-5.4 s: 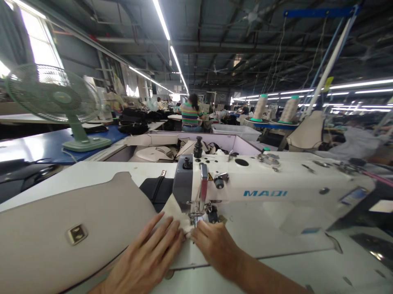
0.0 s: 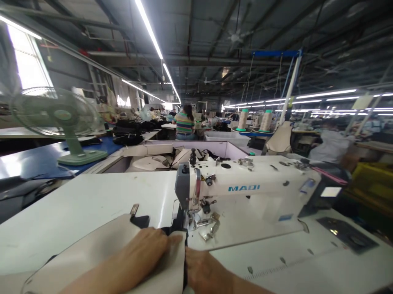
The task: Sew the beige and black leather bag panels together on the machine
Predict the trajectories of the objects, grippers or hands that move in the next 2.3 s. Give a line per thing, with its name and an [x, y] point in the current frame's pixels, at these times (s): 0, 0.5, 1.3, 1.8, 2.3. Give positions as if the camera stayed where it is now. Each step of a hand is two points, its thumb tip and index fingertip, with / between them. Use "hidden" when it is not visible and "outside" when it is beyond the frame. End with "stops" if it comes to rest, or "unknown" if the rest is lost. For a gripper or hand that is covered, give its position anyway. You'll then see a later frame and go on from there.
beige and black leather panel: [117, 253] [132, 238] [136, 235] [135, 232] [130, 238]
left hand: [159, 244]/[178, 242] [170, 237]/[183, 232] [178, 232]/[188, 232] [175, 230]/[186, 229] [176, 229]/[183, 232]
right hand: [181, 275]/[179, 283] [189, 253]/[179, 251] [188, 256]/[179, 254] [189, 251]/[180, 254] [190, 251]/[182, 258]

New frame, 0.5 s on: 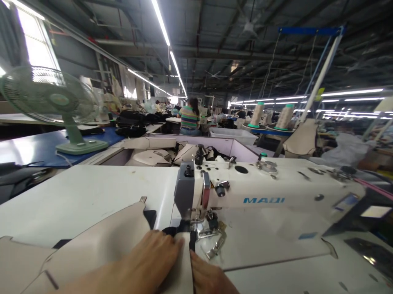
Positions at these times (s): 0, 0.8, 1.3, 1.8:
beige and black leather panel: [117, 253] [122, 248] [123, 244] [117, 249]
left hand: [165, 256]/[182, 248] [176, 250]/[188, 249] [172, 247]/[186, 245] [174, 242]/[182, 245]
right hand: [188, 276]/[176, 270] [187, 278]/[175, 274] [188, 270]/[177, 272] [189, 270]/[179, 279]

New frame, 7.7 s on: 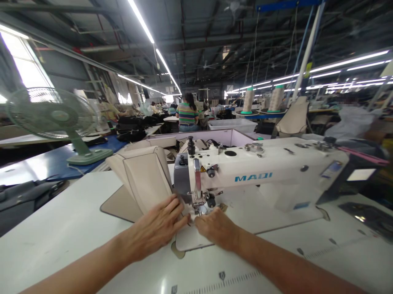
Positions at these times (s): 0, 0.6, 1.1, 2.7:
beige and black leather panel: [144, 186] [151, 191] [151, 187] [97, 211]
left hand: [175, 228]/[187, 216] [192, 228]/[187, 232] [192, 217]/[188, 221] [144, 225]/[138, 221]
right hand: [201, 221]/[200, 227] [210, 234]/[196, 220] [201, 228]/[196, 222] [215, 230]/[197, 223]

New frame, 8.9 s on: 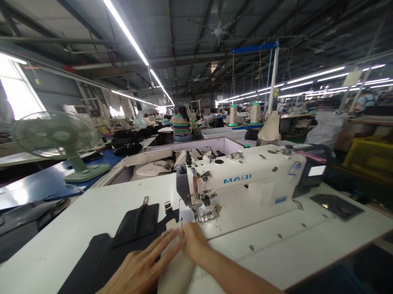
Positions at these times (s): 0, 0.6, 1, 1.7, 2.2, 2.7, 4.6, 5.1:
beige and black leather panel: [147, 249] [162, 233] [161, 249] [167, 247] [169, 249] [173, 246] [172, 233] [171, 235]
metal swing-away edge guide: [208, 216] [208, 216] [208, 216] [209, 215] [217, 222] stops
left hand: [154, 262]/[178, 239] [170, 220]/[181, 209] [176, 241]/[189, 227] [177, 238]/[190, 224] [180, 242]/[190, 225] [185, 239]/[196, 227] [187, 228]/[196, 213] [187, 227]/[196, 215]
right hand: [180, 229]/[180, 234] [190, 225]/[189, 230] [198, 250]/[196, 253] [204, 216]/[203, 220] [214, 239]/[205, 237] [203, 259]/[195, 254] unknown

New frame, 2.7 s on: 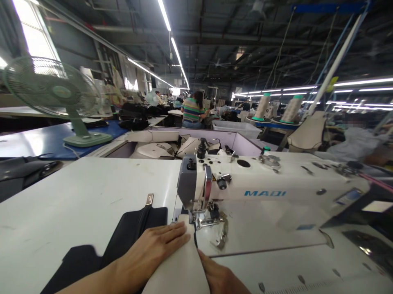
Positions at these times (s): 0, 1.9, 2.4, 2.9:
beige and black leather panel: [160, 257] [162, 241] [160, 243] outside
left hand: [177, 252]/[194, 239] [183, 238]/[198, 222] [182, 236]/[196, 222] [130, 224]/[145, 210]

